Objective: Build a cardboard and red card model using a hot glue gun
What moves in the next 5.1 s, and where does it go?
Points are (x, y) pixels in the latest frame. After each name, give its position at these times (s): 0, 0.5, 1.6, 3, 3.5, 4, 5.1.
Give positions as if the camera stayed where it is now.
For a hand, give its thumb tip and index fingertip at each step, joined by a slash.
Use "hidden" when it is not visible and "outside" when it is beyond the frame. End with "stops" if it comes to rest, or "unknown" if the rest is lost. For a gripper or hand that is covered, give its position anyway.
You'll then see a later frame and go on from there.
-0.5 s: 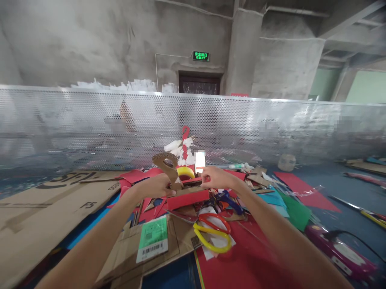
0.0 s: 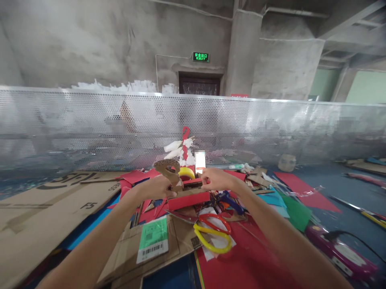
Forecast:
cardboard and red card model: (183, 191) (183, 193) (184, 193) (184, 193) (182, 187) (150, 187) (148, 193)
right hand: (204, 188)/(208, 187) (204, 188)/(208, 187) (205, 188)/(201, 185) (205, 190)/(198, 184) (206, 172)/(201, 173) (210, 175)/(203, 178) (202, 193)/(198, 195)

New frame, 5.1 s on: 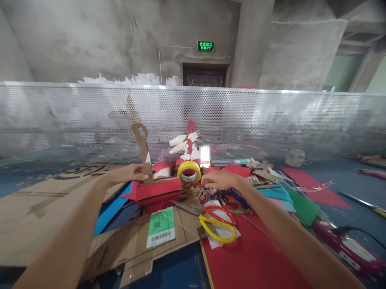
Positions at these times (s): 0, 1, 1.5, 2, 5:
red card sheet with cut-out: (237, 171) (238, 170) (228, 154) (224, 164) (201, 231)
right hand: (207, 186)/(203, 188) (213, 178)/(210, 169) (226, 145)/(222, 142) (223, 135)/(224, 124) unknown

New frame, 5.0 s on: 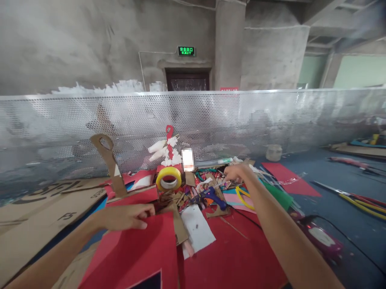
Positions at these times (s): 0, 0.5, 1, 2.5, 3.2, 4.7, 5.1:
cardboard and red card model: (125, 191) (125, 191) (125, 191) (125, 191) (125, 191) (112, 195) (112, 200)
red card sheet with cut-out: (139, 253) (137, 254) hidden (140, 212) (135, 211) (107, 229) (103, 231)

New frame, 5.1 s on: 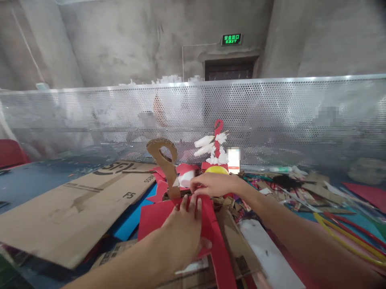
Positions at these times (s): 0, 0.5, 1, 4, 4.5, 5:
red card sheet with cut-out: (162, 218) (197, 224) (170, 221) (193, 236) (194, 235) (195, 228)
pink pen: (263, 281) (263, 281) (263, 281) hidden (275, 245) (229, 175)
left hand: (211, 242)/(203, 204) (204, 242)/(201, 203) (213, 241)/(203, 204) (199, 230)/(200, 201) stops
right hand: (196, 193)/(194, 195) (207, 195)/(207, 195) (210, 198)/(213, 197) (265, 286)/(238, 234) (305, 270)/(278, 261) (218, 171)/(224, 180)

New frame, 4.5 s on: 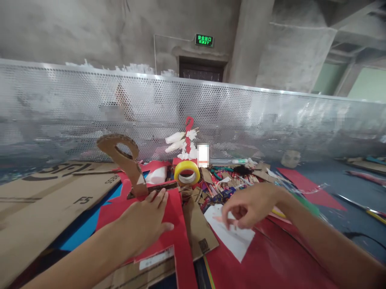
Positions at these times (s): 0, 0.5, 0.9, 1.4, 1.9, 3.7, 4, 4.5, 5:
red card sheet with cut-out: (162, 229) (163, 222) (165, 223) (164, 222) (165, 222) (148, 227) (147, 229) (147, 232) (146, 232)
pink pen: (227, 221) (194, 169) (189, 176) (186, 178) (186, 179) (187, 184) stops
left hand: (166, 223)/(169, 197) (166, 225)/(169, 197) (167, 225)/(169, 197) (168, 225)/(169, 197) (168, 225)/(171, 196) (125, 201)/(101, 207) (126, 210)/(113, 214) (126, 213)/(113, 217) unknown
right hand: (244, 233)/(228, 232) (184, 165)/(190, 173) (181, 185)/(181, 187) (180, 188)/(181, 189) (180, 188)/(180, 190) (180, 195)/(181, 187) (180, 197)/(181, 188) (179, 193)/(180, 187) (179, 193)/(180, 187)

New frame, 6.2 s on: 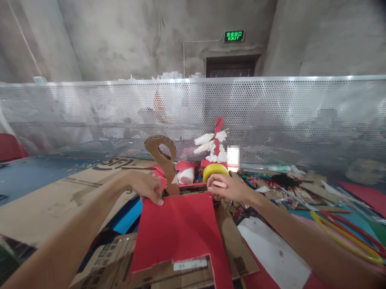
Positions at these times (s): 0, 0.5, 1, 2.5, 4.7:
cardboard and red card model: (174, 189) (174, 188) (173, 176) (175, 176) (177, 172)
red card sheet with cut-out: (178, 227) (178, 228) (170, 232) (171, 235) (210, 213)
pink pen: (220, 184) (220, 182) (177, 198) (176, 199) (250, 161)
left hand: (163, 204)/(150, 207) (162, 208)/(150, 203) (161, 209)/(154, 208) (157, 211)/(151, 211) (172, 197)/(178, 201)
right hand: (208, 190)/(210, 189) (209, 185)/(206, 185) (169, 201)/(172, 201) (171, 202)/(169, 201) (241, 176)/(238, 163)

